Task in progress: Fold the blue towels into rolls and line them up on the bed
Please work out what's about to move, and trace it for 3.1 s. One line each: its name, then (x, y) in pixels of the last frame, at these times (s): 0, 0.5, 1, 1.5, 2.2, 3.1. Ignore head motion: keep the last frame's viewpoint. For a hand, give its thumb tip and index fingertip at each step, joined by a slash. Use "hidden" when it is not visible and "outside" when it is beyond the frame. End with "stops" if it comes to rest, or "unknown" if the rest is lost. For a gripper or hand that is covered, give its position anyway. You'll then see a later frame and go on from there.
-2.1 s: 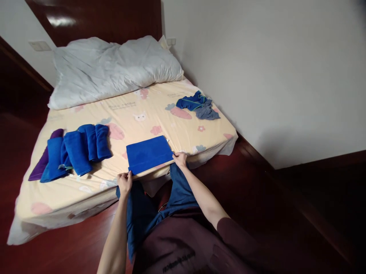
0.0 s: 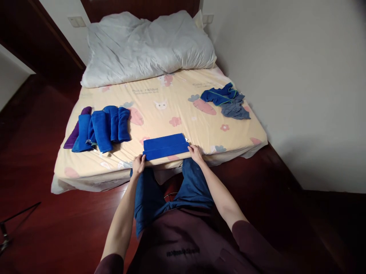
left hand: (145, 155)/(145, 159) (139, 158)/(139, 156) (149, 158)/(153, 149) (145, 161)/(149, 154) (144, 155)/(145, 156) (161, 158)/(161, 149)
right hand: (189, 146)/(188, 149) (196, 145)/(196, 143) (186, 150)/(181, 143) (189, 152)/(185, 148) (186, 147)/(186, 147) (171, 156)/(168, 147)

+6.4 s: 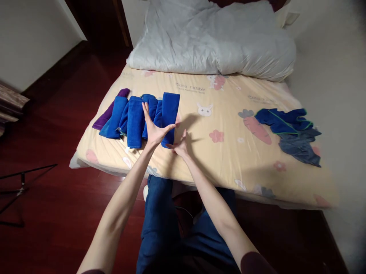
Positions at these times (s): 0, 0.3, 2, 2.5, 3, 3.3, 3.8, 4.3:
blue towel with green trim: (284, 120) (284, 120) hidden (259, 152) (247, 178) (233, 184) (232, 188) (211, 209)
left hand: (174, 123)/(142, 102) (184, 134)/(182, 119) (206, 162)/(216, 152) (208, 162)/(212, 154) (206, 236)/(202, 214) (205, 220)/(202, 208) (199, 229)/(199, 227) (172, 264)/(174, 257)

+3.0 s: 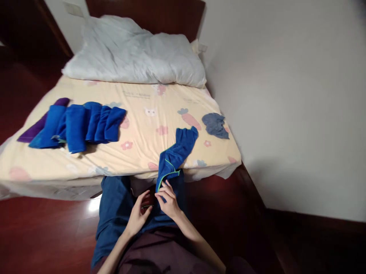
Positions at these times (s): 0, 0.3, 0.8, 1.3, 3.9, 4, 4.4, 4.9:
blue towel with green trim: (176, 155) (163, 167) (153, 171) (120, 192) (76, 210) (88, 205) (167, 151) (173, 167)
left hand: (151, 207)/(149, 192) (147, 193)/(147, 187) (135, 196)/(138, 197) (107, 225)/(110, 222) unknown
right hand: (158, 195)/(154, 196) (146, 208)/(137, 207) (159, 192)/(161, 181) (124, 217)/(119, 221) (193, 153)/(189, 152) (205, 147)/(201, 146) (238, 143)/(233, 140) (262, 151)/(261, 149)

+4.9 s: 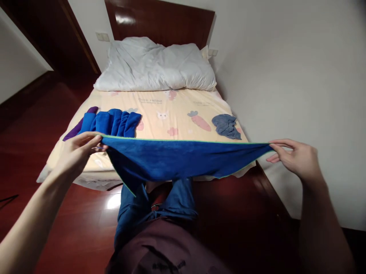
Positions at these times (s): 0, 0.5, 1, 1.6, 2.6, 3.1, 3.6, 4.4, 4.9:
blue towel with green trim: (180, 158) (183, 120) (178, 131) (179, 145) (177, 144) (177, 146) (177, 143) (177, 140) (177, 140)
left hand: (103, 137)/(103, 136) (125, 88)/(122, 93) (138, 136)/(138, 138) (141, 160)/(139, 159) (143, 132)/(145, 131) (151, 122)/(146, 122) (150, 118)/(145, 119) (164, 124)/(160, 120) (167, 125)/(163, 119)
right hand: (269, 146)/(268, 144) (256, 106)/(253, 104) (226, 142)/(226, 144) (220, 161)/(223, 162) (213, 136)/(213, 137) unknown

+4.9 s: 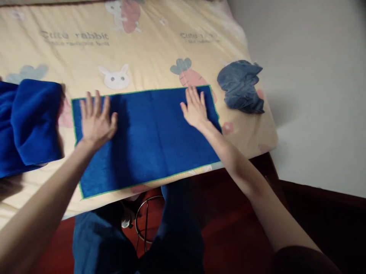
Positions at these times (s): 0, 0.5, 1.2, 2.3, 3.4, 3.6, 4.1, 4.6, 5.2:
blue towel with green trim: (152, 139) (152, 139) (152, 139) (152, 139) (152, 139) (152, 139) (162, 132) (163, 133) (163, 147)
left hand: (122, 114)/(109, 96) (136, 141)/(133, 125) (155, 161)/(152, 143) (99, 254)/(95, 233) (101, 195)/(109, 190) (132, 116)/(136, 115) (154, 95)/(152, 92) (154, 83)/(150, 80) (130, 46)/(123, 40)
right hand: (182, 104)/(184, 90) (174, 128)/(172, 116) (155, 158)/(151, 142) (187, 223)/(181, 207) (167, 180)/(166, 177) (168, 179)/(165, 176) (169, 178)/(166, 174) (172, 180)/(169, 176) (202, 196)/(196, 200)

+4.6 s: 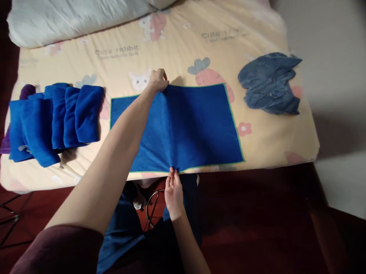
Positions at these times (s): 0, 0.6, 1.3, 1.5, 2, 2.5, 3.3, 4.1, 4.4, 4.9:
blue towel with green trim: (173, 128) (165, 138) hidden hidden hidden (109, 229) (147, 141) (146, 157) (145, 160) (147, 157)
left hand: (169, 82)/(166, 79) (143, 55)/(139, 51) unknown
right hand: (174, 170)/(173, 167) (195, 186)/(191, 190) unknown

